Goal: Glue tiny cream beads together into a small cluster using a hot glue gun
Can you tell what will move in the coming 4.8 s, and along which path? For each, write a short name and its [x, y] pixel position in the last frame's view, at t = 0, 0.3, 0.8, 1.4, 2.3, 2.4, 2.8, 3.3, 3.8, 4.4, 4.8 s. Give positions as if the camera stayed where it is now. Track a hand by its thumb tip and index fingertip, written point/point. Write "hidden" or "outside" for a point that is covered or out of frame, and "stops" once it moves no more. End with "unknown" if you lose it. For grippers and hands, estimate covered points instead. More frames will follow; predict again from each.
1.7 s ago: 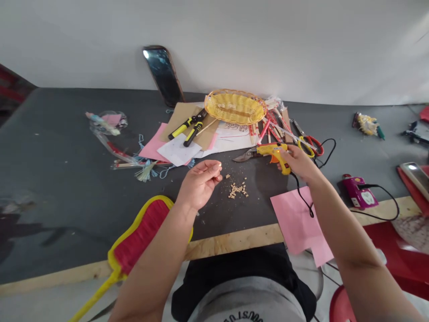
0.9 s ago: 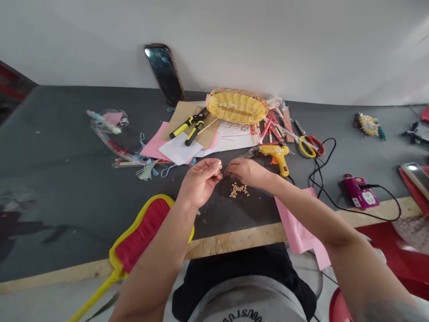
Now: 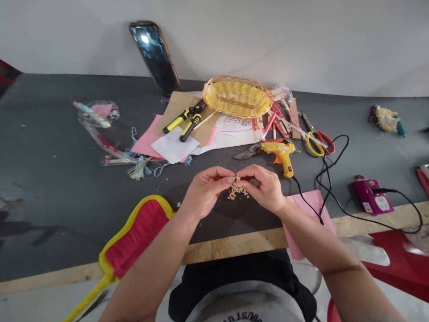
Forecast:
small cream bead cluster: [238, 179] [237, 180] [237, 183] [238, 183] [238, 185] [238, 185] [239, 186] [243, 179] [248, 165] [245, 163] [233, 172]
left hand: [237, 180]/[233, 177] [238, 181]/[233, 178] [238, 184]/[233, 173] [237, 183]/[233, 182] [238, 184]/[237, 184] [239, 184]/[237, 184] [239, 184]/[238, 186] [234, 178]/[234, 181] [232, 182]/[238, 183] [231, 181]/[234, 186] [227, 173]/[227, 173]
right hand: [235, 183]/[235, 180] [235, 185]/[235, 181] [236, 188]/[233, 182] [237, 188]/[236, 182] [237, 191]/[236, 184] [236, 191]/[236, 183] [236, 191]/[236, 185] [241, 184]/[241, 178] [248, 168]/[245, 164] [246, 167]/[242, 162] [236, 174]/[233, 172]

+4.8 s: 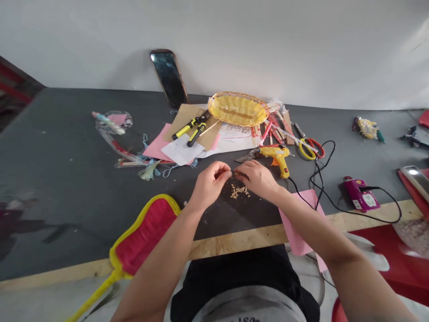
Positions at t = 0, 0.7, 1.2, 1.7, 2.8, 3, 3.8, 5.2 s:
yellow hot glue gun: [278, 156] [277, 153] [278, 154] [278, 146] [266, 164] stops
left hand: [231, 172]/[230, 173] [232, 169]/[230, 167] [225, 184]/[233, 184] [231, 185]/[235, 189] [230, 167]/[227, 164] stops
right hand: [238, 175]/[235, 174] [276, 162]/[273, 159] [280, 167]/[284, 170] [279, 161]/[277, 156] [270, 170]/[259, 181] [270, 170]/[259, 179] [269, 171]/[258, 181] [266, 173]/[265, 184]

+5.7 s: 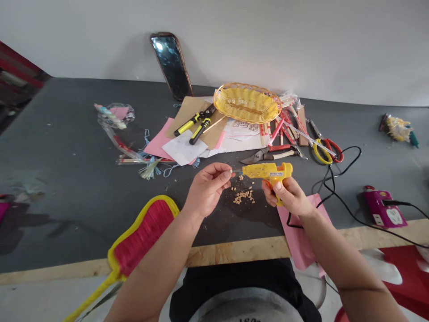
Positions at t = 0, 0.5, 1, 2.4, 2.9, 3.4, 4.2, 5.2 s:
yellow hot glue gun: [273, 173] [274, 172] [295, 148] [304, 149] stops
small cream bead cluster: [241, 177] [241, 177] [241, 177] [244, 178] [244, 181] [244, 181] [244, 182] [244, 188]
tiny cream bead: [232, 171] [232, 171] [229, 170] [238, 175] [241, 178] hidden hidden hidden
left hand: [235, 173]/[229, 170] [234, 173]/[229, 170] [234, 172]/[228, 168] [238, 176]/[236, 175] [241, 180]/[241, 180] [241, 181]/[241, 179] [243, 181]/[242, 182] [246, 189]/[242, 194]
right hand: [275, 182]/[273, 195] [278, 181]/[271, 193] [301, 156]/[288, 159] [243, 180]/[242, 178] [242, 183]/[242, 181] [244, 184]/[242, 181] [245, 184]/[242, 181] [243, 192]/[239, 187]

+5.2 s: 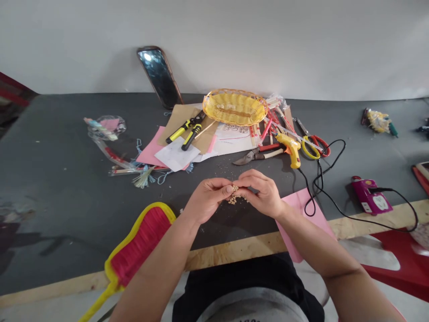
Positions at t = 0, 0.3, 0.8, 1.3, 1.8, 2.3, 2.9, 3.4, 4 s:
left hand: [237, 188]/[235, 194] [237, 189]/[235, 194] [236, 183]/[234, 184] [234, 182]/[235, 184] [236, 184]/[234, 183] [241, 188]/[238, 187] [231, 184]/[233, 183] [234, 185]/[235, 184] [236, 189]/[237, 187]
right hand: [234, 191]/[231, 187] [234, 193]/[232, 188] [235, 186]/[232, 182] [233, 189]/[232, 180] [235, 186]/[234, 184] [234, 185]/[245, 188] [260, 167]/[256, 169] [236, 187]/[231, 182] [243, 184]/[241, 187]

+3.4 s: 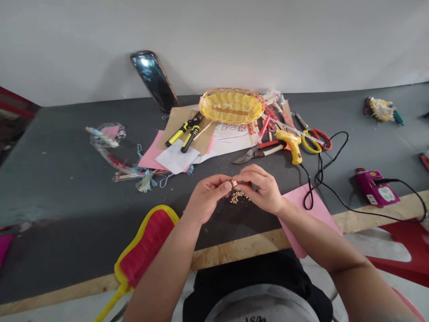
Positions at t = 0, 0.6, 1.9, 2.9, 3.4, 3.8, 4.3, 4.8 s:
small cream bead cluster: [234, 183] [233, 186] [234, 182] [235, 184] [236, 180] [231, 179] [224, 172] [222, 167]
left hand: [234, 185]/[235, 183] [235, 189]/[237, 186] [234, 187]/[234, 182] [236, 185]/[236, 184] [236, 185]/[233, 172] [231, 180]/[232, 173] [223, 172]/[222, 169] [223, 168]/[221, 161]
right hand: [236, 186]/[231, 182] [242, 183]/[241, 186] [234, 183]/[236, 185] [238, 183]/[235, 185] [238, 180]/[235, 182] [238, 179]/[232, 171] [257, 163]/[262, 180] [305, 164]/[306, 183]

